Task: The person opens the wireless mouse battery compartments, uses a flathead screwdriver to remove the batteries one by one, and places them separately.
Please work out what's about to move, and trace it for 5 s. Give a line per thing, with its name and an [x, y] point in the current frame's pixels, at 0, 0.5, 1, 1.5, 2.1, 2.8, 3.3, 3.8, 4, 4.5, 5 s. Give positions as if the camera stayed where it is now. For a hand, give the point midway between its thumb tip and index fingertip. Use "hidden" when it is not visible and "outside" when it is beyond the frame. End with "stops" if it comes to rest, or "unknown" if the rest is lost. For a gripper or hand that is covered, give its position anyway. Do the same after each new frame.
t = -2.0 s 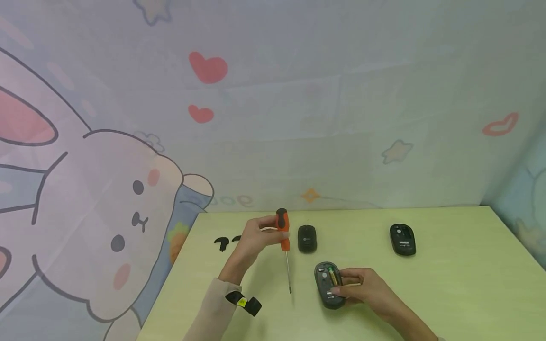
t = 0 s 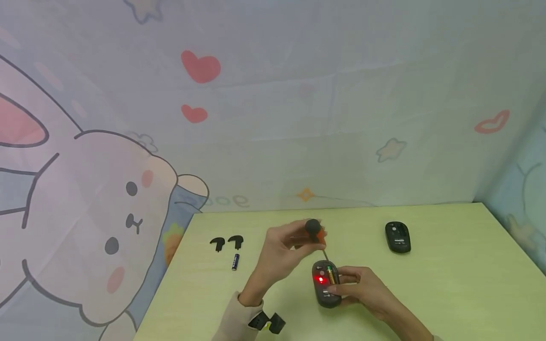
orange and black screwdriver: [321, 239] [322, 244] [323, 247] [323, 249] [332, 267] [321, 250] [324, 257] [319, 262] [318, 263] [320, 264] [324, 267]
left hand: [319, 233] [320, 237] [320, 239] [320, 242] [330, 261] [321, 245] [323, 249] [315, 251] [317, 253] [319, 255] [324, 260]

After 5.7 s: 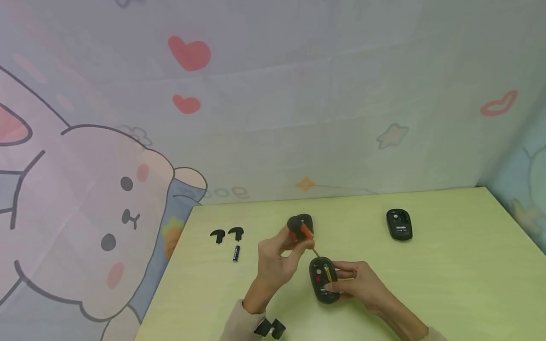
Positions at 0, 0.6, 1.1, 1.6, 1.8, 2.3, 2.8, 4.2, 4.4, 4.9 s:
orange and black screwdriver: [306, 235] [299, 229] [306, 237] [309, 242] [305, 235] [305, 236] [303, 238] [316, 259] [320, 264] [309, 241]
left hand: [308, 232] [296, 213] [305, 233] [310, 240] [305, 231] [300, 219] [302, 232] [315, 249] [320, 255] [310, 237]

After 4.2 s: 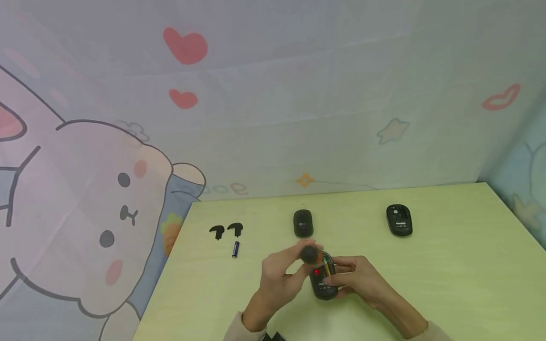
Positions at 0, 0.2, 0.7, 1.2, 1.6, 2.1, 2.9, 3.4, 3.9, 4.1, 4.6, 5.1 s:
orange and black screwdriver: [315, 256] [319, 261] [308, 238] [301, 236] [299, 231] [303, 236] [313, 251] [303, 237] [308, 247] [313, 255] [318, 263] [317, 261]
left hand: [314, 246] [319, 252] [309, 234] [300, 224] [293, 213] [297, 223] [315, 243] [305, 230] [307, 240] [311, 247] [318, 251] [318, 250]

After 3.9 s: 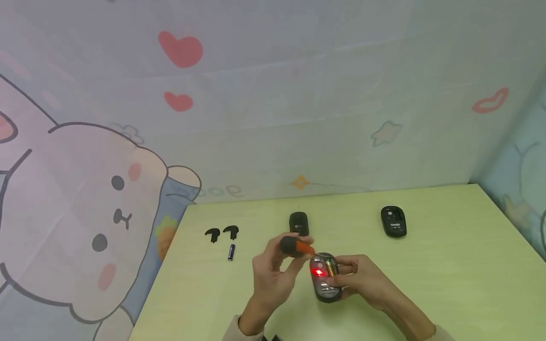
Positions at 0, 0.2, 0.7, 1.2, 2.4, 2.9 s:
orange and black screwdriver: [303, 249] [308, 257] [313, 264] [312, 263] [286, 242] [287, 240]
dark gray wireless mouse: [326, 278] [327, 277] [327, 277] [326, 277] [321, 290] [320, 291]
gold and green battery: [329, 268] [330, 267] [330, 267] [329, 267] [324, 283] [322, 285]
left hand: [303, 242] [307, 248] [313, 252] [313, 252] [285, 231] [279, 224]
right hand: [319, 264] [320, 264] [320, 264] [319, 262] [314, 277] [312, 279]

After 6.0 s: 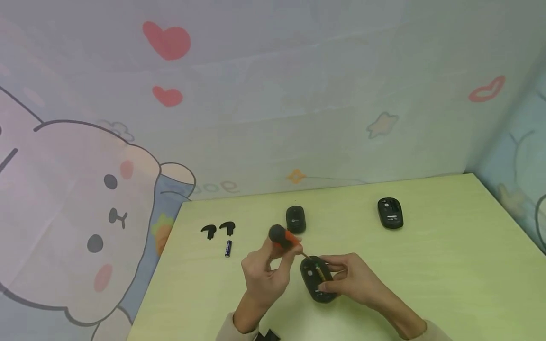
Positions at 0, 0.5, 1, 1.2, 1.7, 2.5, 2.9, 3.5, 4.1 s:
orange and black screwdriver: [291, 242] [283, 233] [281, 233] [281, 233] [272, 227] [267, 238] stops
dark gray wireless mouse: [318, 279] [316, 286] [313, 292] [314, 291] [322, 280] [328, 272] stops
gold and green battery: [321, 274] [318, 281] [317, 286] [317, 286] [326, 273] [332, 262] stops
left hand: [295, 237] [280, 219] [275, 214] [275, 214] [269, 205] [265, 221] [268, 223] [282, 221] [320, 249]
right hand: [312, 266] [309, 273] [306, 280] [307, 280] [316, 268] [321, 260] [321, 260] [322, 257] [320, 255]

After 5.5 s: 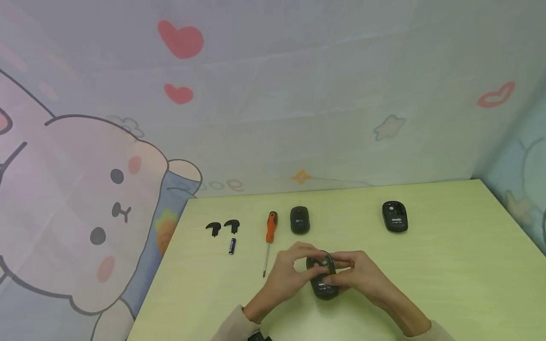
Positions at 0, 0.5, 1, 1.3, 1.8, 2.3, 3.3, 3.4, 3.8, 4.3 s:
dark gray wireless mouse: [322, 276] [320, 275] [322, 273] [323, 272] [324, 271] [325, 271] [323, 272] [323, 272] [324, 271] [333, 265]
gold and green battery: [326, 262] [314, 252] [270, 244] [250, 254] [227, 253] [215, 250] [214, 247] [214, 248] [214, 248] hidden
left hand: [322, 258] [311, 245] [268, 233] [251, 242] [229, 241] [219, 240] [218, 238] [218, 238] [216, 237] [238, 225]
right hand: [316, 263] [316, 263] [318, 260] [319, 260] [320, 259] [321, 259] [319, 260] [320, 260] [321, 259] [330, 253]

